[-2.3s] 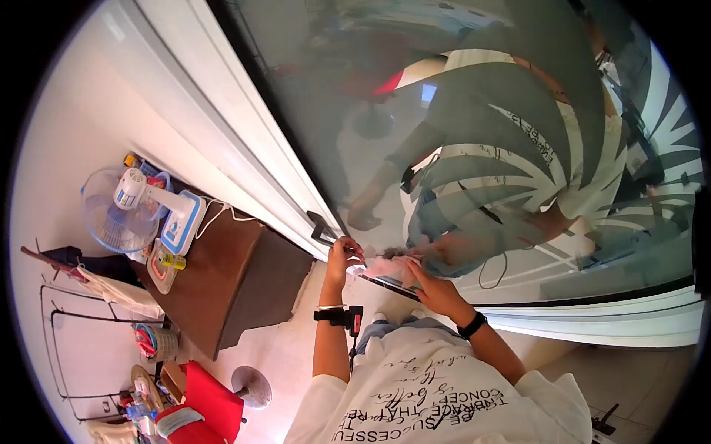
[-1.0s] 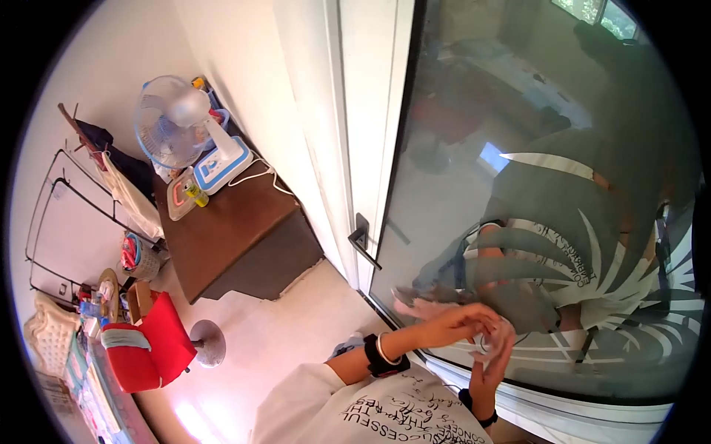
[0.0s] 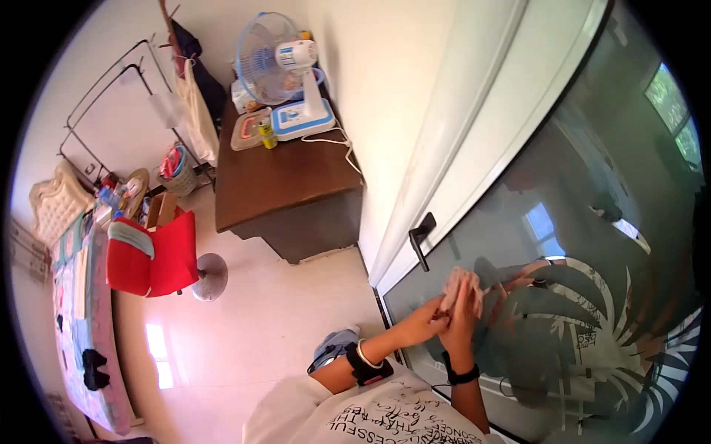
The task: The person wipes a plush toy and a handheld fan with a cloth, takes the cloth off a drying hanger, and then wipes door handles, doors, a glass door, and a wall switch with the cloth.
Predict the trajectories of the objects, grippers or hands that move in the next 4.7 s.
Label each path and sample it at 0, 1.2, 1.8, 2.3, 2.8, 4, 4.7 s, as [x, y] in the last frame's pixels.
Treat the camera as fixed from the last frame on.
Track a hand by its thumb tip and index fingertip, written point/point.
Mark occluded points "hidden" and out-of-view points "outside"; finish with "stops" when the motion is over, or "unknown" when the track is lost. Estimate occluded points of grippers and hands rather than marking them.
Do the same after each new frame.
pink cloth: [460, 290] [422, 292] [423, 330] [437, 380] [388, 417] outside hidden
left hand: [445, 318]/[450, 299] [421, 305]/[413, 318] [412, 345]/[403, 347] [413, 380]/[411, 380] [389, 418]/[387, 418] unknown
right hand: [443, 305]/[468, 277] [421, 264]/[426, 253] [430, 308]/[431, 302] [444, 388]/[466, 386] [399, 427]/[411, 424] outside unknown

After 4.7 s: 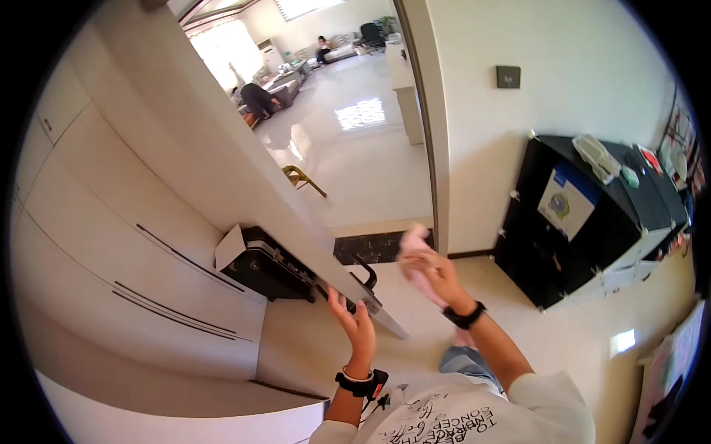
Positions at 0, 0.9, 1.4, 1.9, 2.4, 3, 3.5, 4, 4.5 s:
pink cloth: [420, 266] [458, 177] [474, 146] [500, 110] [495, 117] [501, 126] [496, 138] [489, 210] [500, 109]
light wooden door with black handle: [239, 166] [299, 107] [325, 84] [341, 84] [339, 99] [328, 86] [323, 88] [323, 96] [322, 76]
left hand: [360, 301]/[327, 288] [411, 221]/[403, 212] [425, 184]/[415, 191] [424, 167]/[416, 176] [420, 162]/[412, 167] stops
right hand: [421, 264]/[410, 255] [459, 169]/[453, 165] [490, 129]/[485, 122] [503, 88]/[502, 83] [503, 90]/[502, 87] [505, 97]/[502, 89] [503, 114]/[510, 104] [500, 177]/[508, 166] [501, 84]/[507, 70]

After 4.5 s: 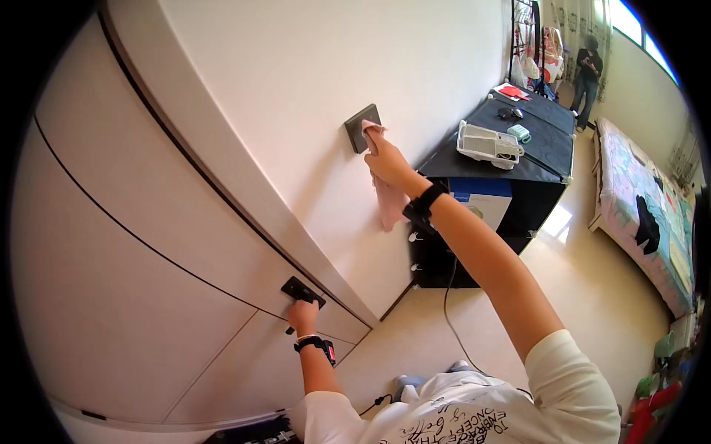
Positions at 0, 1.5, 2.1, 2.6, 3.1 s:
pink cloth: [387, 194] [396, 215] [398, 219] [466, 225] [554, 162]
light wooden door with black handle: [142, 250] [142, 265] [144, 265] [139, 272] [132, 268]
right hand: [373, 156]/[368, 126] [374, 164]/[374, 137] [375, 181]/[372, 152] [464, 177]/[457, 161] [559, 104]/[554, 92]

